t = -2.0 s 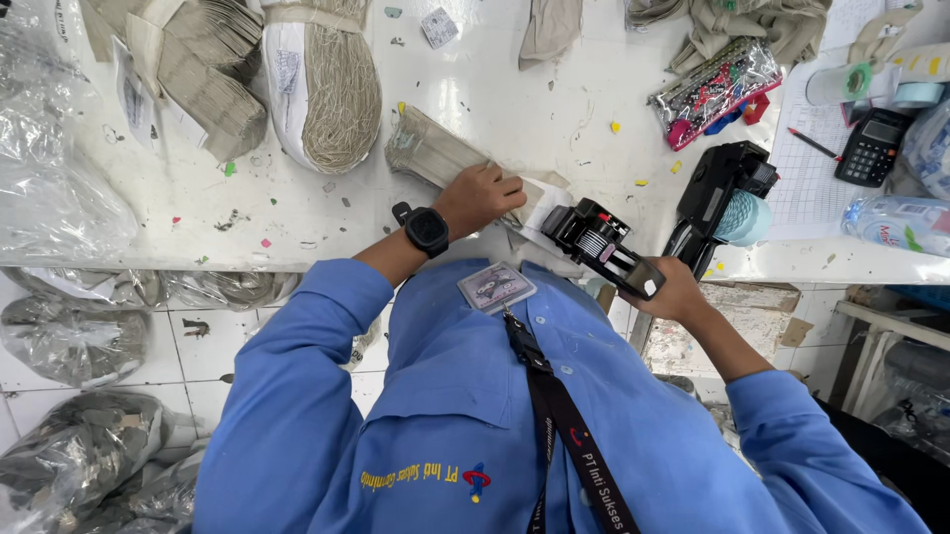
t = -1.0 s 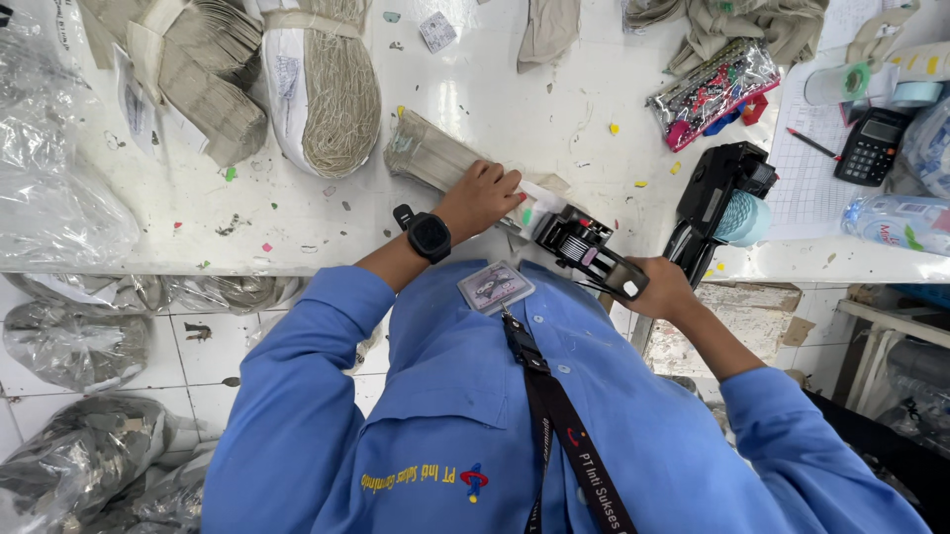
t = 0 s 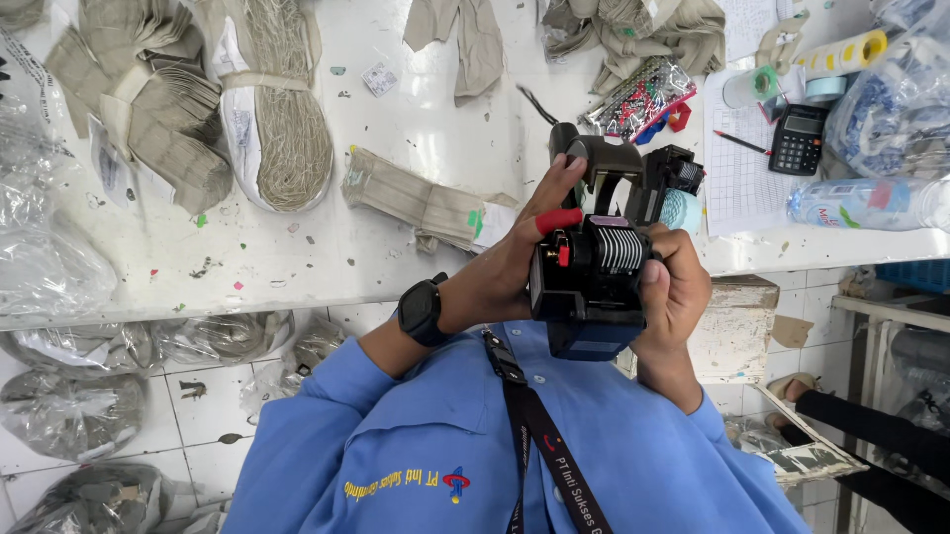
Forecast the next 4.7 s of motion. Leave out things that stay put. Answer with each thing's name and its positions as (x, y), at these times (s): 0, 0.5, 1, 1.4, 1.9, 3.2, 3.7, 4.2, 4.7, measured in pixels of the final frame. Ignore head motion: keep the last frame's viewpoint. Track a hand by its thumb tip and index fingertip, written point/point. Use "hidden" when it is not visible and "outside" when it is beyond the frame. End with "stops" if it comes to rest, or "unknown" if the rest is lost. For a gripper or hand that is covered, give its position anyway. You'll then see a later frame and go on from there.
black label gun with wrist strap: (601, 249) (637, 253) (650, 252) (648, 255) (653, 257) (759, 282) (796, 313) (804, 331) (806, 334)
left hand: (597, 308)/(586, 217) (629, 314)/(629, 220) (644, 311)/(646, 224) (639, 311)/(645, 229) (644, 318)/(648, 230) (707, 330)/(750, 262) (726, 353)/(773, 287) (732, 359)/(781, 302) (731, 372)/(781, 308)
right hand: (658, 275)/(635, 273) (700, 284)/(679, 262) (716, 274)/(670, 287) (727, 279)/(668, 298) (719, 288)/(675, 297) (793, 340)/(764, 319) (820, 374)/(789, 355) (838, 379)/(781, 393) (817, 398)/(809, 375)

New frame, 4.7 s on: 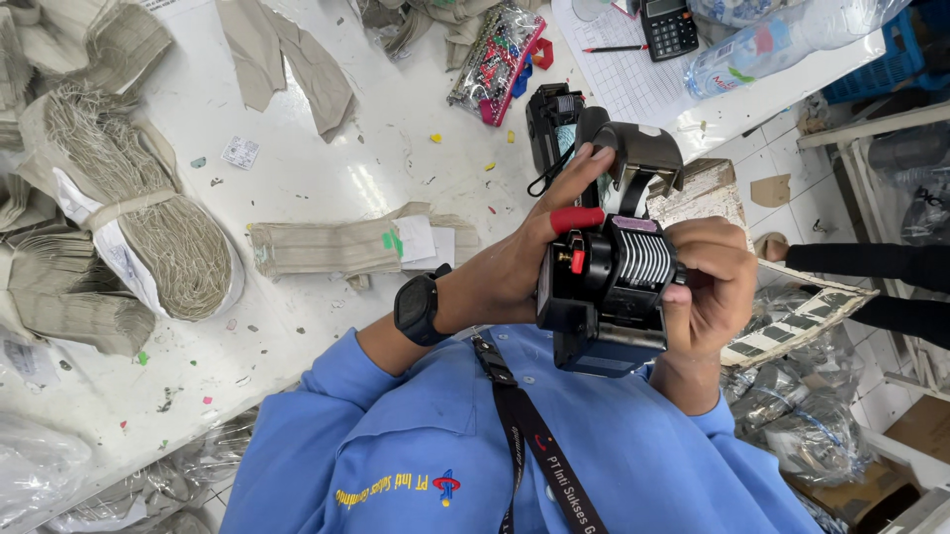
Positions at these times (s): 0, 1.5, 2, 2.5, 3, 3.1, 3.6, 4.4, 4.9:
black label gun with wrist strap: (613, 249) (591, 254) (510, 206) (416, 91) stops
black label gun with blue label roll: (555, 129) (555, 129) (555, 129) (555, 129) (561, 140) (576, 142) (501, 234) (592, 270) (615, 292)
small beige fabric bundle with paper tags: (361, 246) (361, 246) (352, 246) (327, 204) (302, 197) stops
left hand: (599, 303)/(604, 226) (584, 305)/(568, 239) (459, 290)/(431, 212) (326, 239)/(319, 184) (251, 208)/(179, 218) (331, 201)/(307, 172) (522, 277)/(502, 167) (577, 303)/(593, 234) (594, 323)/(608, 260)
right hand: (682, 293)/(680, 270) (668, 278)/(647, 293) (534, 247)/(562, 195) (436, 144)/(474, 106) (562, 175)/(595, 177) (578, 178)/(626, 162) (628, 240)/(574, 226) (668, 293)/(667, 260) (687, 315)/(678, 290)

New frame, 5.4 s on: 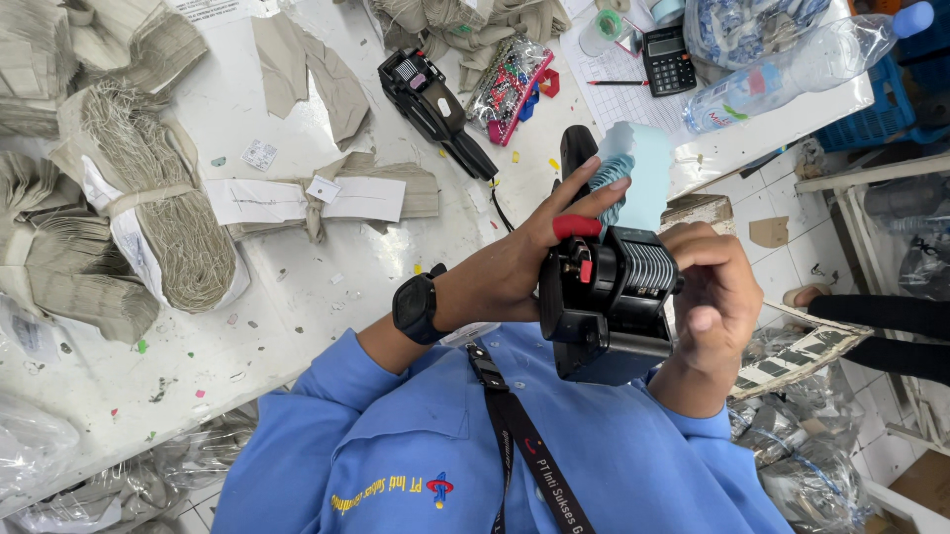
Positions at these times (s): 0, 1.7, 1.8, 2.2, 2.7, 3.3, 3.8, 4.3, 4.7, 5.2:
black label gun with blue label roll: (612, 268) (559, 174) stops
small beige fabric bundle with paper tags: (318, 200) (318, 200) (291, 212) (373, 201) outside outside stops
thick tied bundle of beige fabric strips: (148, 197) (148, 197) (148, 197) (148, 197) (157, 212) (235, 231) (250, 242) (311, 247) (313, 252) (315, 257)
right hand: (704, 321)/(675, 275) (445, 184)/(461, 149) (371, 225)/(352, 180) (401, 191)/(399, 195) outside (352, 274)/(293, 236) (354, 288)/(314, 245) (369, 233)/(375, 223) (412, 267)/(430, 235) (441, 165)/(454, 166)

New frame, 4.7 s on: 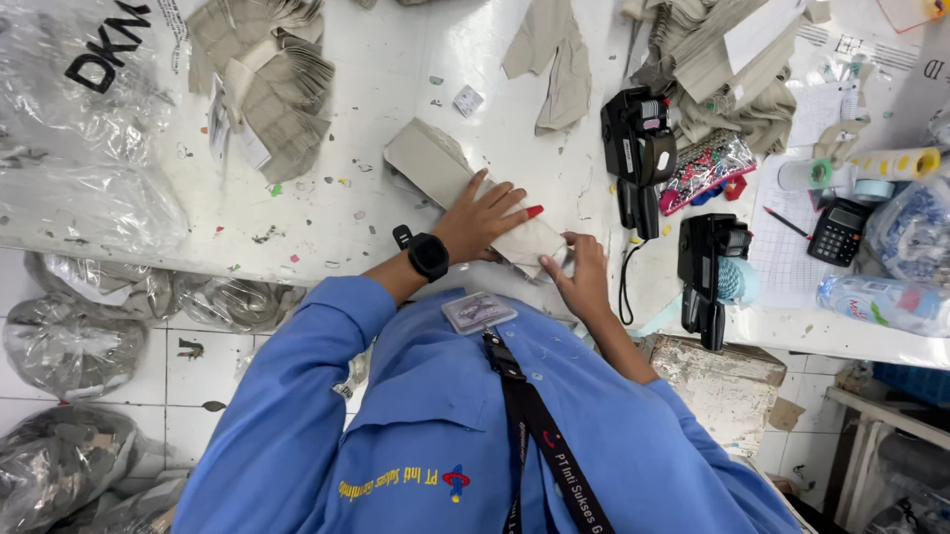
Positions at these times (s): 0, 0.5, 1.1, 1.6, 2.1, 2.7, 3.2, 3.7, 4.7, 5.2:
black label gun with blue label roll: (711, 271) (711, 271) (714, 265) (695, 301) (590, 291) (591, 288) (577, 286) (591, 292) (570, 283) (590, 292)
thick tied bundle of beige fabric strips: (475, 197) (485, 208) (512, 212) (488, 201) (475, 199) (473, 194) stops
left hand: (498, 269)/(528, 222) (523, 270)/(534, 255) (539, 241)/(538, 204) (528, 253)/(529, 242) (526, 238)/(519, 241) (522, 235)/(517, 240) (518, 232)/(520, 236) (518, 231)/(519, 238) (521, 234)/(518, 238) (522, 232)/(511, 239)
right hand: (547, 263)/(575, 246) (615, 191)/(622, 198) (686, 305)/(726, 311) (649, 337)/(671, 338) (602, 328)/(613, 333) (606, 328)/(616, 331) (585, 327)/(597, 319) (586, 330)/(591, 312) (589, 327)/(595, 322) (597, 328)/(607, 327)

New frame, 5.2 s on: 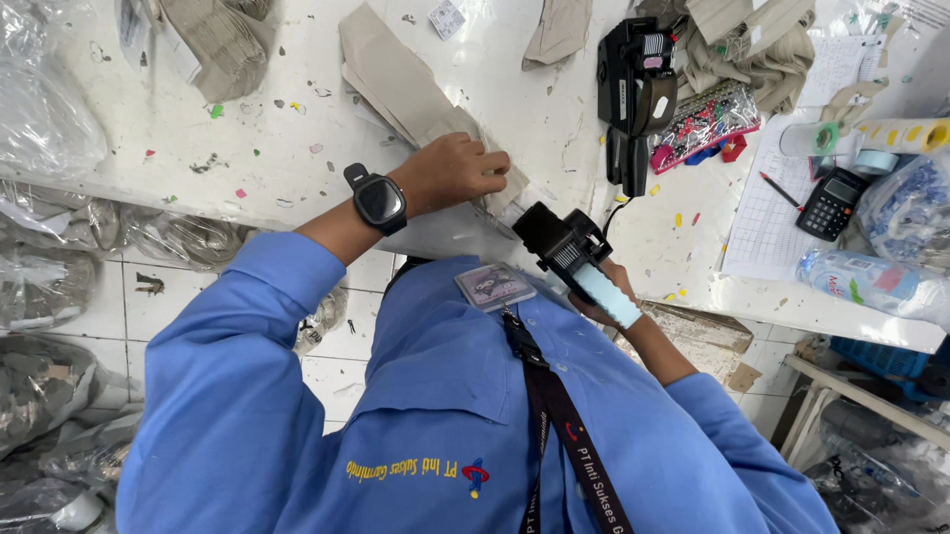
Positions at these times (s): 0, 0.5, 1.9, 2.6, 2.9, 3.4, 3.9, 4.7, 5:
black label gun with blue label roll: (568, 254) (551, 247) (547, 239) (547, 249) (539, 238) (562, 254) (691, 274) (700, 218) (697, 228)
left hand: (498, 183)/(485, 190) (494, 181)/(488, 186) (484, 177)/(489, 185) (475, 187)/(484, 191) (484, 182)/(488, 187) (485, 182)/(487, 187) (485, 181)/(478, 193) (453, 123)/(468, 97) (518, 150)/(534, 125)
right hand: (572, 293)/(582, 293) (561, 284)/(564, 273) (559, 268)/(558, 254) (557, 278)/(561, 269) (569, 280)/(555, 267) (576, 290)/(584, 287) (658, 294)/(662, 278) (695, 232)/(709, 226) (517, 216)/(516, 209)

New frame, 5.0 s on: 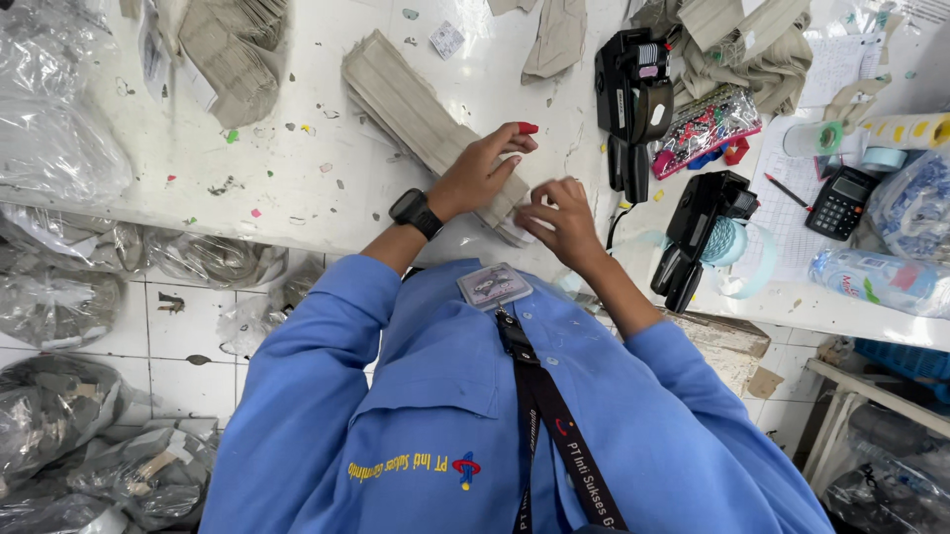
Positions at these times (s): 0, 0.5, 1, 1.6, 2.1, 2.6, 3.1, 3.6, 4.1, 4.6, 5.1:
black label gun with wrist strap: (634, 104) (628, 104) (597, 222) (534, 244) (554, 262) (560, 274) (551, 268) (544, 254) (557, 261) (552, 267) (538, 248)
left hand: (514, 163)/(529, 139) (542, 200)/(550, 173) (486, 198)/(485, 197) (486, 186)/(477, 193) (478, 186)/(486, 194) (474, 189)/(479, 197) (474, 194)/(487, 196) (481, 194)/(480, 197) (478, 187)/(481, 194) (470, 193)/(491, 192) (474, 187)/(495, 193)
right hand: (516, 226)/(515, 220) (612, 175)/(647, 162) (587, 275)/(603, 263) (554, 288)/(564, 287) (563, 303)/(578, 301) (560, 301)/(576, 302) (545, 296)/(562, 290) (553, 290)/(561, 283) (546, 299)/(564, 294) (566, 297)/(576, 288) (554, 273)/(564, 283)

